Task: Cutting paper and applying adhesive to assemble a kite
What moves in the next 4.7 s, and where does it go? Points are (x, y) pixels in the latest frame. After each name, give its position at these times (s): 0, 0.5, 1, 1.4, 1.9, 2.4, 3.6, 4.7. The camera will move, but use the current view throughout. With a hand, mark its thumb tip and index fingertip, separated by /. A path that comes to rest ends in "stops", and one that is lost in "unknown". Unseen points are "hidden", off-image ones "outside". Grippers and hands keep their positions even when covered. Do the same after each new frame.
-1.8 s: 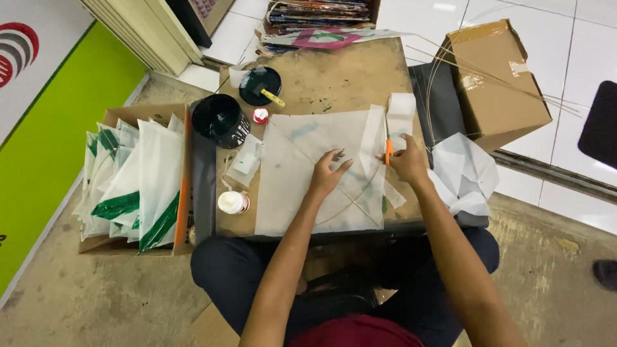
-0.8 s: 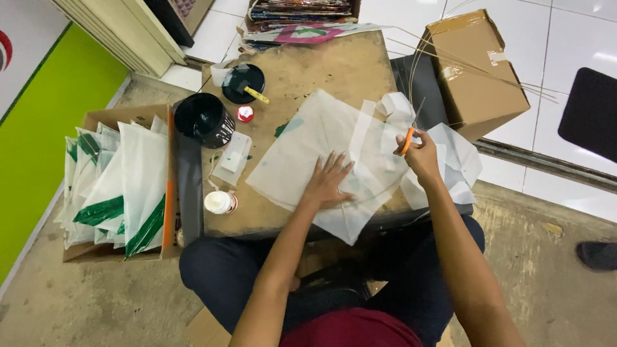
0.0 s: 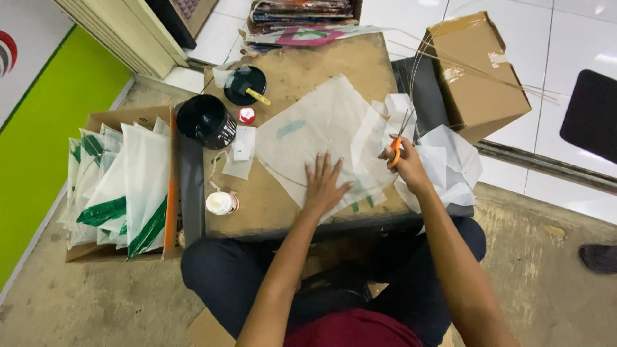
orange-handled scissors: (397, 147) (398, 155) (412, 165) (418, 164) (407, 162) (409, 164) (406, 196) (399, 191)
white kite sheet with bamboo frame: (326, 147) (318, 137) (327, 137) (338, 134) (341, 136) (330, 121) stops
left hand: (353, 183)/(342, 159) (334, 175)/(324, 152) (365, 181)/(354, 157) (373, 182)/(362, 157) (371, 192)/(369, 167) (337, 172)/(340, 149) (369, 175)/(368, 170) (379, 177)/(377, 172)
right hand: (385, 145)/(389, 136) (386, 157)/(385, 152) (397, 167)/(400, 157) (405, 166)/(409, 152) (395, 164)/(396, 151) (397, 165)/(397, 156) (398, 195)/(398, 194) (390, 191)/(388, 191)

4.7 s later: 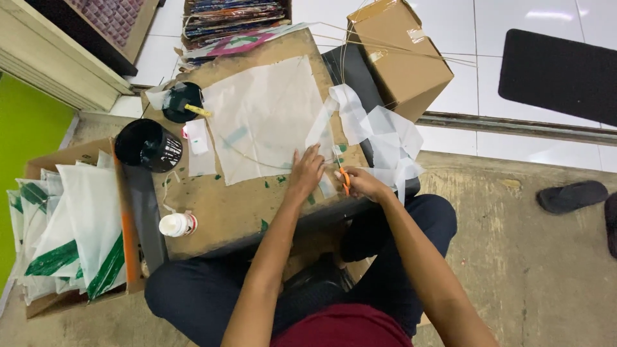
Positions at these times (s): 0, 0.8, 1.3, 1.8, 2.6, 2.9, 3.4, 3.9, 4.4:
right hand: (334, 177)/(335, 178) (335, 183)/(336, 182) (334, 179)/(338, 181) (342, 179)/(347, 182) (339, 186)/(347, 181) (337, 191)/(348, 179) (333, 187)/(346, 178) (335, 182)/(342, 177) (339, 183)/(344, 173)

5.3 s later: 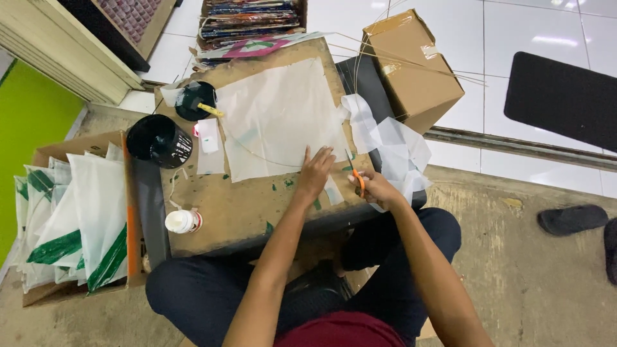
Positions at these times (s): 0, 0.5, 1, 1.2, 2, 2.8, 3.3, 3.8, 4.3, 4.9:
right hand: (346, 176)/(352, 177) (340, 181)/(348, 181) (337, 174)/(345, 175) (338, 176)/(345, 177) (338, 180)/(342, 182) (340, 185)/(344, 184) stops

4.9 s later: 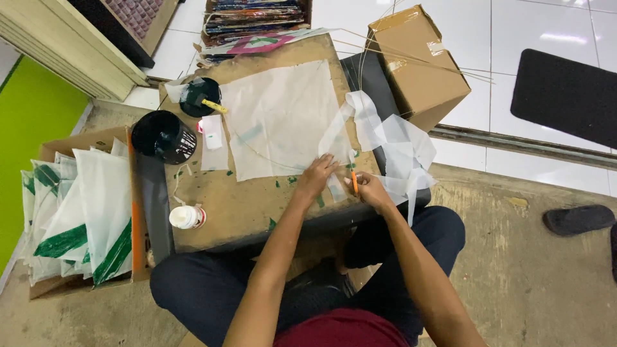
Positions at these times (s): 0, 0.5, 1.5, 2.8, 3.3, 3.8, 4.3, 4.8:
left hand: (328, 169)/(340, 163) (329, 170)/(338, 165) (332, 169)/(336, 164) (329, 166)/(331, 160) (327, 167)/(330, 158) (326, 167)/(329, 157) (329, 160)/(329, 149) (329, 160)/(329, 149)
right hand: (343, 179)/(351, 184) (341, 177)/(347, 183) (341, 182)/(349, 184) (340, 181)/(346, 178) (338, 177)/(347, 177) (341, 177)/(346, 175) (337, 174)/(346, 170) (341, 176)/(348, 170)

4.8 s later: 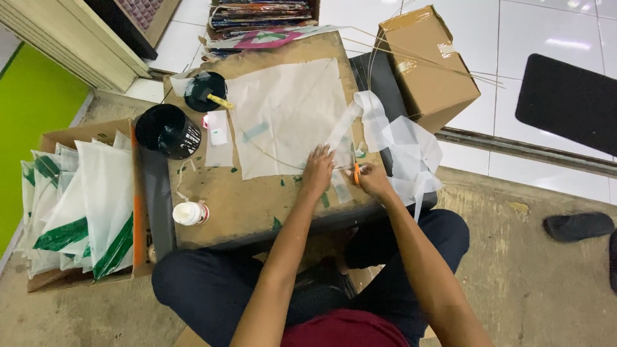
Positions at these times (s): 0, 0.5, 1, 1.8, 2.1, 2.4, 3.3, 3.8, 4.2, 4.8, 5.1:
orange-handled scissors: (356, 171) (356, 168) (356, 166) (355, 162) (355, 160) (356, 159) (355, 154) stops
right hand: (348, 178)/(354, 172) (349, 174)/(354, 173) (350, 171)/(353, 170) (347, 170)/(353, 171) (347, 169)/(353, 170) (354, 166)/(358, 170) (352, 161)/(357, 170) (354, 160)/(361, 166) (351, 158)/(360, 166) (350, 158)/(365, 158) (350, 158)/(364, 159)

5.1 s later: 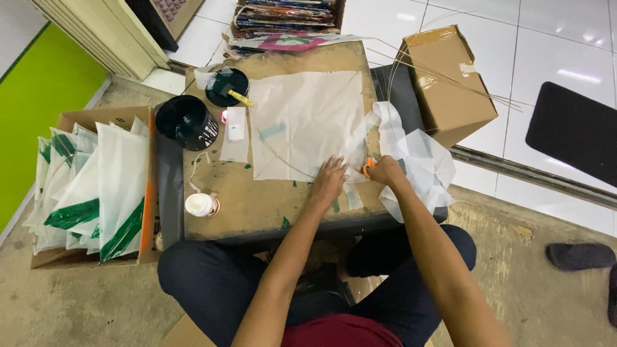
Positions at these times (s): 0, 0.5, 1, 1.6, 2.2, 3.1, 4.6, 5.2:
orange-handled scissors: (368, 164) (368, 163) (367, 161) (367, 162) (380, 148) (371, 171) (362, 164) (362, 162)
left hand: (347, 175)/(349, 163) (347, 176)/(349, 165) (346, 179)/(348, 166) (345, 179)/(346, 167) (344, 180)/(345, 168) (343, 185)/(340, 183) (341, 186)/(337, 185) (340, 178)/(341, 164)
right hand: (362, 169)/(375, 172) (362, 167)/(378, 167) (360, 166)/(377, 167) (361, 169)/(380, 167) (375, 150)/(376, 150) (361, 175)/(370, 176) (360, 168)/(364, 177) (359, 166)/(358, 175)

